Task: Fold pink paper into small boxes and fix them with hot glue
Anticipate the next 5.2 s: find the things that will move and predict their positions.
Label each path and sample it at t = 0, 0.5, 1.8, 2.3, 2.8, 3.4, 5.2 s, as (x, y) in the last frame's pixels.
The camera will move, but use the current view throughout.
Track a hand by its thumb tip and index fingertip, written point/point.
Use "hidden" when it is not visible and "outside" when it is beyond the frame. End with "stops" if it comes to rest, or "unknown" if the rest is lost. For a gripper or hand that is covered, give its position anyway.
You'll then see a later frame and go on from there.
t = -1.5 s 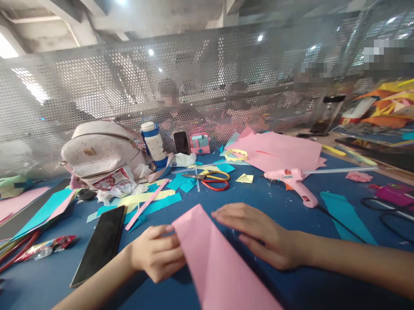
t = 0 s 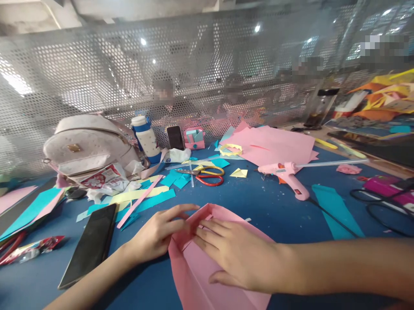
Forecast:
pink folded paper sheet: (212, 265) (215, 274) (173, 225) (183, 176) (178, 176) (191, 163) (213, 208)
pink hot glue gun: (285, 174) (285, 174) (285, 174) (285, 174) (285, 174) (285, 174) (223, 199)
left hand: (184, 230)/(193, 233) (187, 223)/(186, 233) (184, 182)/(191, 183) (219, 243)/(208, 206) unknown
right hand: (207, 287)/(194, 238) (206, 269)/(201, 238) (205, 200)/(205, 198) (211, 188)/(208, 175) (218, 187)/(212, 177) (200, 198)/(197, 186) (218, 215)/(246, 215)

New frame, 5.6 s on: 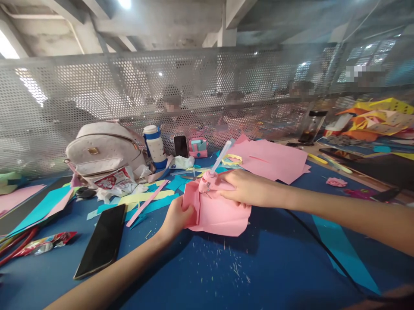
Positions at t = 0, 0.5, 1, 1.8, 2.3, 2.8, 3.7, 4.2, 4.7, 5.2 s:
pink folded paper sheet: (217, 212) (213, 206) (216, 206) (216, 205) (216, 207) (217, 208) (218, 206) stops
pink hot glue gun: (210, 182) (208, 179) (207, 178) (207, 179) (207, 184) (205, 191) (204, 198) stops
left hand: (192, 210)/(191, 209) (195, 207)/(194, 208) (196, 208)/(196, 208) (195, 205)/(195, 205) (196, 199)/(195, 204) (197, 196)/(197, 201) (197, 198)/(193, 204) (199, 198)/(197, 203) (200, 199)/(198, 204) (198, 199)/(193, 206)
right hand: (217, 192)/(221, 195) (212, 189)/(216, 190) (213, 187)/(226, 195) (213, 191)/(226, 196) (212, 195)/(224, 199) (212, 202)/(219, 203) (209, 211)/(225, 213) (210, 209)/(225, 211) stops

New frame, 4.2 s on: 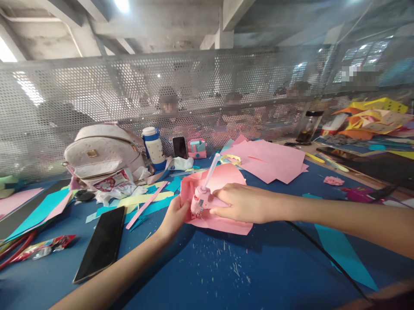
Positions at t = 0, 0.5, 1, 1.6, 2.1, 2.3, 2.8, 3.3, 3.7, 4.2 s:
pink folded paper sheet: (217, 204) (217, 205) (217, 204) (216, 204) (214, 205) (214, 203) (215, 206) (215, 204) (215, 203) (211, 198)
pink hot glue gun: (203, 197) (203, 199) (203, 197) (205, 193) (205, 188) (206, 184) (207, 183) (205, 176) (206, 181) (237, 157)
left hand: (198, 199)/(197, 204) (199, 200)/(197, 205) (197, 200)/(193, 207) (197, 200)/(196, 204) (196, 201)/(196, 204) (196, 200)/(193, 206) (196, 203)/(191, 207) (195, 203)/(191, 208) (195, 203)/(192, 207) (189, 202)/(185, 205)
right hand: (210, 210)/(225, 212) (210, 209)/(223, 212) (211, 209)/(225, 211) (212, 202)/(220, 206) (213, 198)/(222, 199) (215, 196)/(221, 194) (213, 194)/(226, 197) (214, 189)/(217, 185) (211, 192)/(220, 191) (236, 172)/(250, 180)

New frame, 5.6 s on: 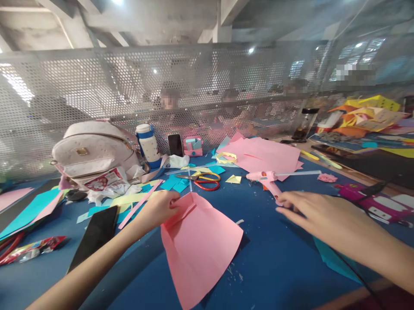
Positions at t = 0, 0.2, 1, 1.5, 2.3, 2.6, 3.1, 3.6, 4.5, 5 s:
pink folded paper sheet: (198, 244) (195, 248) (210, 250) (207, 257) (206, 258) stops
left hand: (172, 207)/(170, 206) (170, 211)/(169, 212) (177, 216)/(181, 219) (175, 219)/(180, 220) (170, 224)/(173, 226) (174, 222)/(174, 226) stops
right hand: (277, 210)/(279, 209) (253, 221)/(253, 226) (207, 204)/(205, 211) (192, 215)/(193, 221) (198, 219)/(197, 225) (195, 217)/(193, 223) unknown

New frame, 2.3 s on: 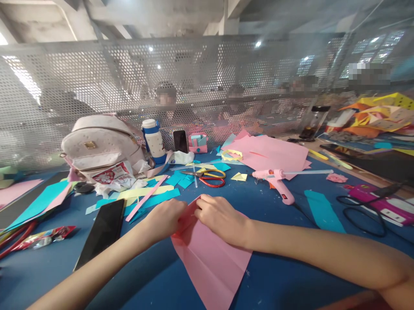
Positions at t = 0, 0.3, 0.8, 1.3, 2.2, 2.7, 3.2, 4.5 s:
left hand: (176, 218)/(179, 220) (181, 217)/(180, 221) (183, 215)/(183, 220) (184, 215)/(184, 219) (180, 215)/(183, 219) stops

